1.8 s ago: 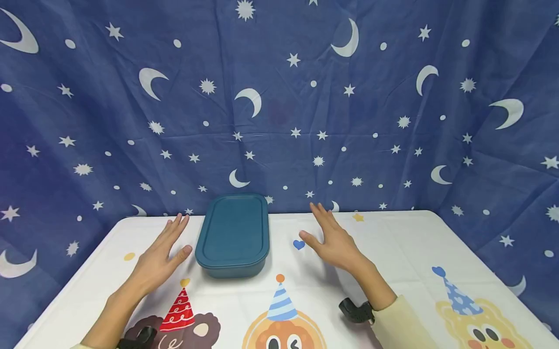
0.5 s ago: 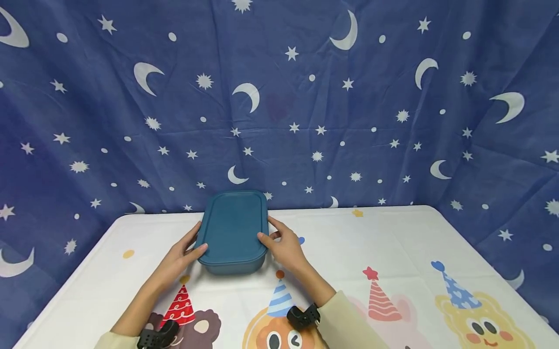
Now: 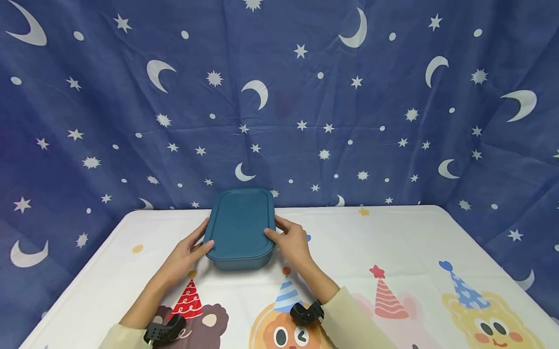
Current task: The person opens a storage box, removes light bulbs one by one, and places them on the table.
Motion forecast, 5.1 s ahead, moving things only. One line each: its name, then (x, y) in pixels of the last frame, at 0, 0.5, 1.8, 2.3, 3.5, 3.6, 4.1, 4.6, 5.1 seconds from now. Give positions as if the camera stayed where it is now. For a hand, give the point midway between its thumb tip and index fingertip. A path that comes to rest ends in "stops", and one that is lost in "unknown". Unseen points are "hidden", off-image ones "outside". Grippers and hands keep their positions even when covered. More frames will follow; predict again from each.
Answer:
teal box lid: (240, 223) (240, 223) (217, 208) (194, 211) (160, 227) (159, 230) (159, 241) (163, 248) (162, 249)
left hand: (211, 229) (211, 230) (185, 210) (158, 213) (121, 231) (119, 232) (122, 241) (127, 249) (128, 251)
right hand: (269, 222) (268, 224) (251, 211) (229, 218) (181, 240) (178, 243) (175, 257) (181, 261) (182, 262)

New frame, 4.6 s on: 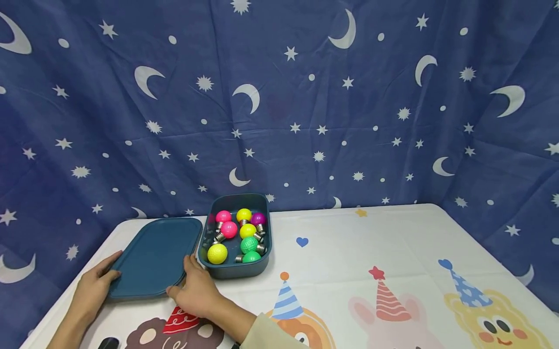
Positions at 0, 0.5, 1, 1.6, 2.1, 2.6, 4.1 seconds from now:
left hand: (119, 259) (119, 262) (118, 261) (112, 254) (139, 228) (186, 227) (208, 245)
right hand: (175, 270) (176, 270) (169, 272) (164, 260) (191, 238) (218, 234) (213, 254)

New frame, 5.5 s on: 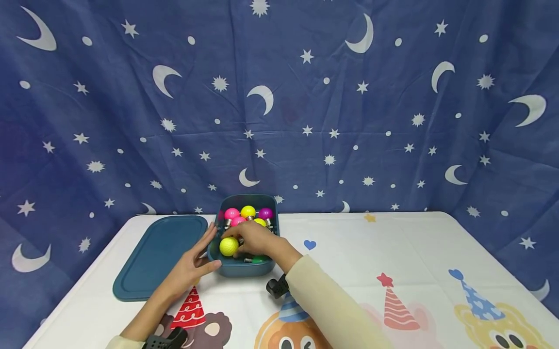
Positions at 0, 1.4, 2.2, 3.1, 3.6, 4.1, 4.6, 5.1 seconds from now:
yellow light bulb: (229, 246) (287, 210) (300, 221) stops
right hand: (226, 247) (282, 207) (297, 216) (298, 215) (299, 215) (302, 212) (300, 202) (273, 208)

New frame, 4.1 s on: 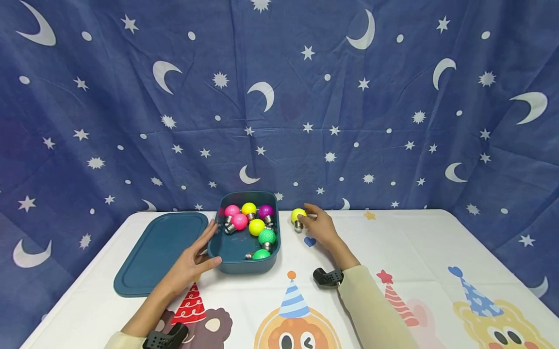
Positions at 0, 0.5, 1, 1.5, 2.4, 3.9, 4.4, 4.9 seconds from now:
green light bulb: (266, 238) (266, 238) (266, 238) (266, 238) (262, 237) (246, 241) (244, 234) (257, 218)
right hand: (302, 209) (301, 199) (273, 205) (260, 215) (258, 222) (240, 240) (239, 236) (253, 218)

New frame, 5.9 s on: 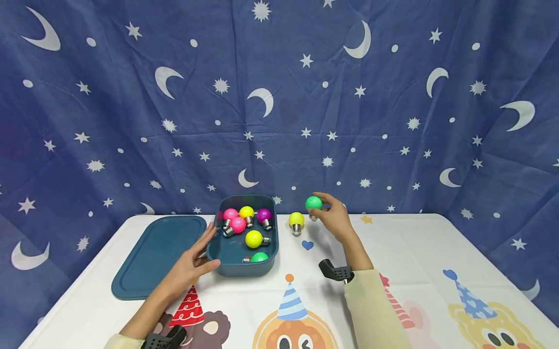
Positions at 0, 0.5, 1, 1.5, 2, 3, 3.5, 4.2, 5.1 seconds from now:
green light bulb: (314, 206) (315, 221) stops
green light bulb: (259, 258) (259, 258) (259, 258) (259, 258) (259, 258) (259, 258) (259, 258) (256, 248) (248, 241)
right hand: (310, 202) (313, 217) (313, 215) (315, 213) (310, 196) (247, 225) (239, 233) (243, 217) (247, 211)

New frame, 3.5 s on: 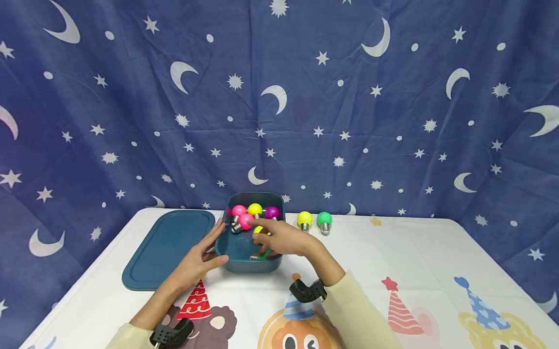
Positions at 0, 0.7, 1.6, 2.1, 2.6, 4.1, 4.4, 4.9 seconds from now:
green light bulb: (265, 254) (265, 246) (256, 239) (252, 235) (244, 242) (315, 204) (330, 207) (343, 216)
right hand: (249, 230) (252, 215) (257, 209) (246, 224) (238, 240) (312, 202) (328, 204) (342, 212)

